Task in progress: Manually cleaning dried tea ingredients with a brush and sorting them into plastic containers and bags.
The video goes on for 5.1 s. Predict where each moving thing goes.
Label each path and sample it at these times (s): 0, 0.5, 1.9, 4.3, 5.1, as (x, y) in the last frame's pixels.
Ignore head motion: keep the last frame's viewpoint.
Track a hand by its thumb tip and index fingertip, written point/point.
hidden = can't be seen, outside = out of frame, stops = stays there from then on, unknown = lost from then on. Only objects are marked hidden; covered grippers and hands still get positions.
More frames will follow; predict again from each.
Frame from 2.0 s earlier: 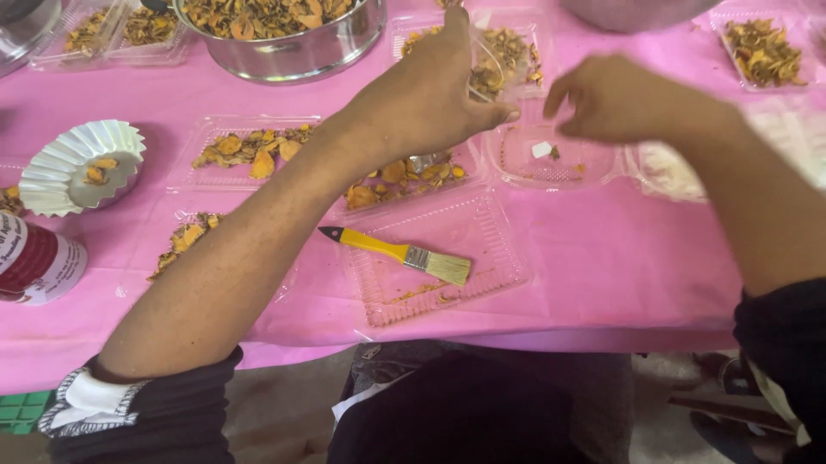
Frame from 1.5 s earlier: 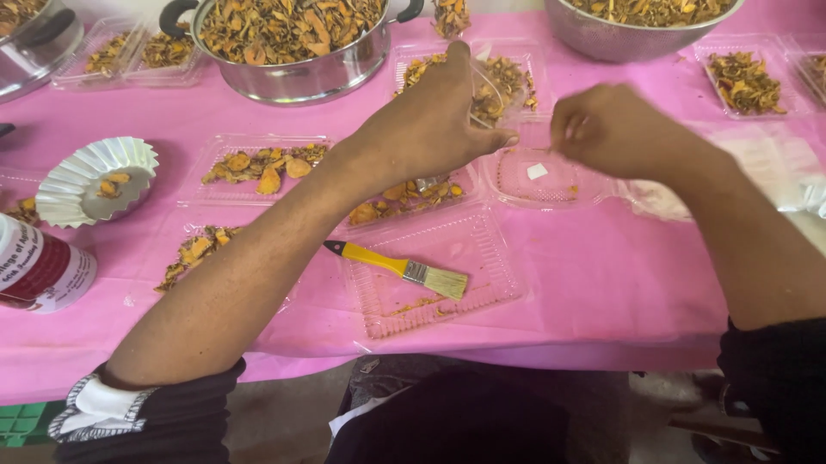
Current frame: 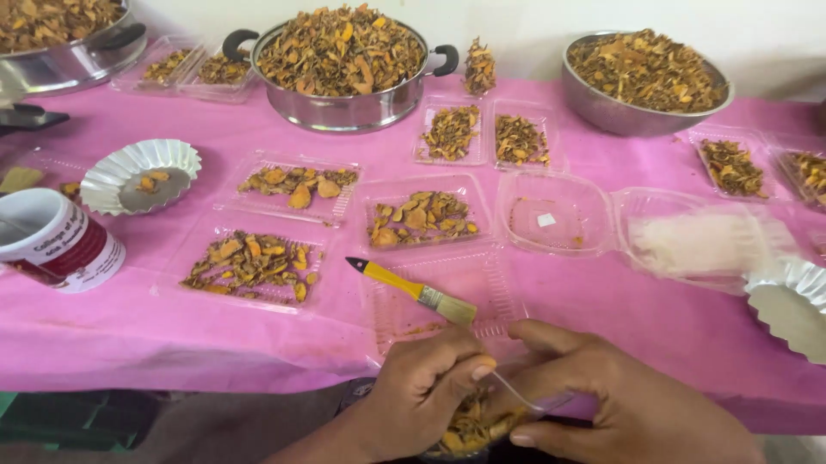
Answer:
clear zip bag of dried slices: (480, 415) (527, 442) (478, 350) hidden (598, 380)
left hand: (481, 367)/(490, 365) (522, 440)/(515, 429) (462, 276)/(449, 308) (457, 424)/(468, 409) (498, 388)/(525, 358)
right hand: (504, 435)/(472, 424) (551, 411)/(547, 404) (517, 282)/(530, 296) unknown

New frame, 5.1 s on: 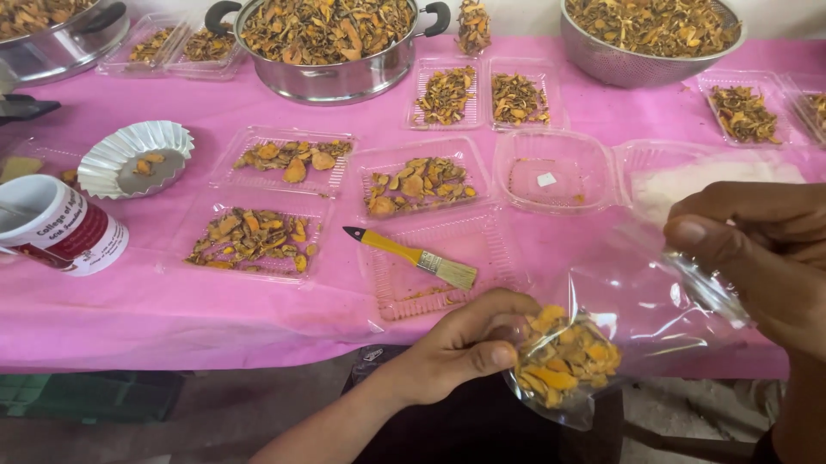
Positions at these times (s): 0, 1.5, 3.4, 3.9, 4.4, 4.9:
clear zip bag of dried slices: (607, 333) (605, 332) (530, 4) (514, 20) stops
yellow-handled paintbrush: (412, 255) (412, 255) (412, 255) (412, 255) (412, 255) (388, 198)
left hand: (507, 344)/(534, 316) (508, 377)/(535, 357) unknown
right hand: (679, 219)/(669, 247) (697, 225)/(710, 276) outside outside (497, 131)/(486, 123) (432, 236)/(444, 238)

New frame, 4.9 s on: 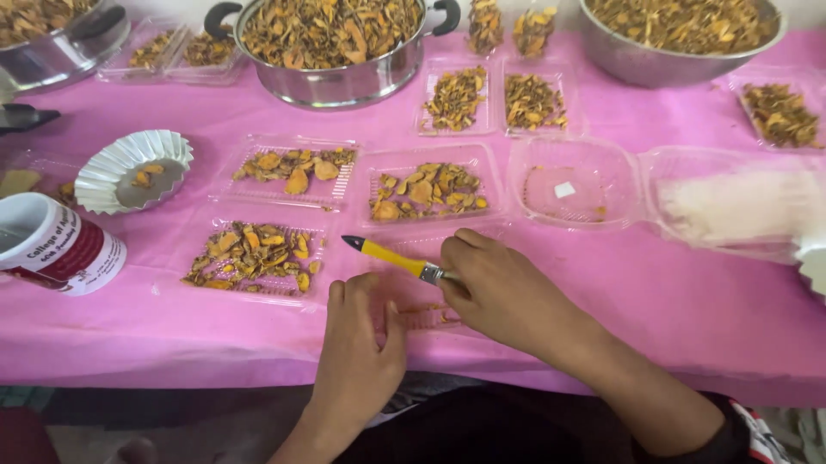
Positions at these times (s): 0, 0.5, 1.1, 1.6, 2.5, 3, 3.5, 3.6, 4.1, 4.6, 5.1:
yellow-handled paintbrush: (413, 267) (563, 228) (592, 224) (610, 230) (580, 383) (642, 379) (633, 334) (630, 320) (572, 246) (592, 254) (595, 258)
clear hinged container of dried slices: (432, 229) (439, 255) (451, 257) (464, 281) (486, 301) (493, 315) (483, 341) (479, 339) (422, 283) (446, 243) (451, 236)
left hand: (388, 308)/(384, 279) (418, 280)/(422, 238) (430, 259)/(438, 267) (467, 290)/(461, 290) (495, 293)/(486, 294) (418, 294)/(426, 273) (378, 379)/(393, 365) (350, 406)/(384, 372) (397, 392)/(387, 372) (450, 320)/(446, 316) (445, 333)/(454, 321)
right hand: (448, 282)/(461, 284) (582, 257)/(596, 252) (606, 248)/(587, 222) (625, 275)/(583, 276) (529, 422)/(542, 402) (609, 414)/(608, 415) (628, 375)/(618, 367) (620, 362)/(605, 353) (570, 298)/(553, 291) (604, 310)/(574, 280) (600, 312)/(577, 292)

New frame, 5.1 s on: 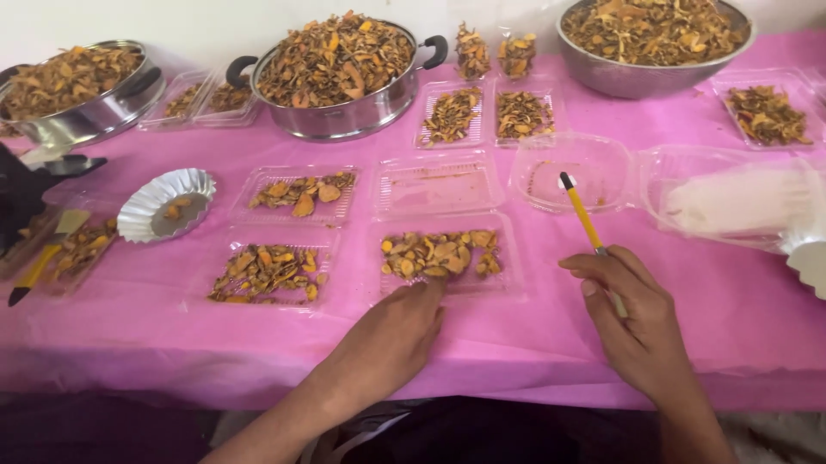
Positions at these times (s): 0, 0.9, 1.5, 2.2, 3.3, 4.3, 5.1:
yellow-handled paintbrush: (591, 233) (638, 232) (661, 280) (562, 362) (502, 307) (461, 266) (475, 282)
clear hinged container of dried slices: (440, 219) (442, 238) stops
dried orange root slice: hidden hidden hidden hidden (427, 268) (408, 254) (406, 274)
left hand: (434, 312)/(445, 301) (473, 280)/(440, 303) (395, 282)/(398, 284) (398, 301)/(402, 298) (414, 286)/(422, 280) (400, 276)/(406, 262) (409, 282)/(419, 283)
right hand: (590, 283)/(565, 264) (665, 273)/(648, 243) (599, 294)/(596, 293) (511, 344)/(507, 312) (473, 292)/(468, 303) (426, 264)/(418, 247) (466, 286)/(476, 236)

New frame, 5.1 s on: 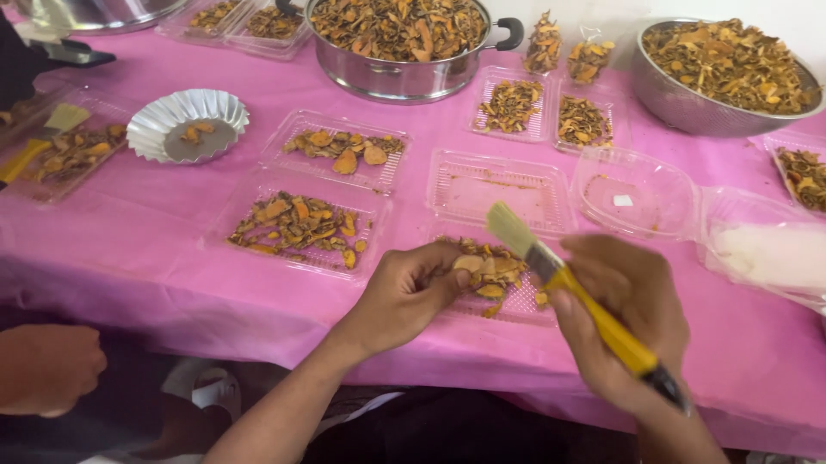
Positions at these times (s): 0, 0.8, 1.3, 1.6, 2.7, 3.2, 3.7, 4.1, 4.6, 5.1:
yellow-handled paintbrush: (574, 291) (536, 330) (510, 264) (507, 264) (533, 326) (546, 327) (503, 276) (655, 175) (538, 267) (554, 271)
dried orange root slice: (467, 264) (458, 246) (460, 247) (457, 253) (455, 251) (456, 252) (460, 258) (610, 163) (644, 219) (644, 219)
left hand: (470, 273)/(478, 276) (454, 255)/(458, 278) (451, 260)/(442, 285) (447, 260)/(460, 276) (452, 257)/(436, 278) (449, 257)/(449, 276) (447, 257)/(434, 282) (455, 267)/(452, 274) (456, 269)/(461, 276) (456, 284)/(465, 284)
right hand: (562, 294)/(587, 243) (520, 314)/(513, 305) (489, 270)/(479, 253) (482, 269)/(477, 254) (514, 321)/(506, 305) (533, 326)/(524, 301) (484, 297)/(469, 266) (624, 175)/(624, 173) (507, 303)/(478, 292) (515, 295)/(509, 293)

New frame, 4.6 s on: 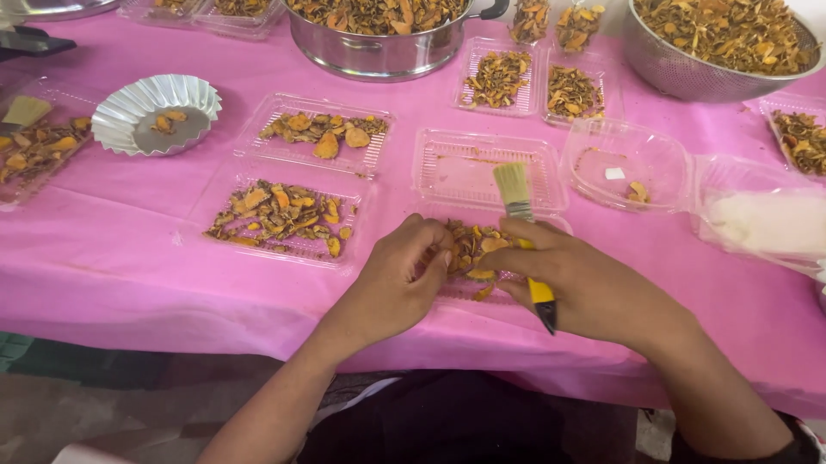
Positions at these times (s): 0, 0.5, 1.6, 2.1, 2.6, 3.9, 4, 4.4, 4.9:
yellow-handled paintbrush: (528, 247) (544, 250) (693, 335) hidden hidden (516, 346) (563, 313) (511, 265) (535, 246)
clear hinged container of dried slices: (490, 214) (490, 214) (504, 225) (494, 227) stops
dried tan root slice: hidden hidden hidden (461, 219) (465, 245) (451, 260) (456, 261) (449, 267) hidden
left hand: (443, 254)/(449, 260) (444, 269)/(453, 268) (454, 226)/(442, 248) (442, 222)/(446, 239) (444, 252)/(462, 251) (435, 260)/(446, 261) (435, 260)/(443, 273) (429, 262)/(431, 279) (437, 264)/(430, 274)
right hand: (497, 286)/(467, 277) (505, 278)/(499, 275) (649, 269)/(625, 238) unknown

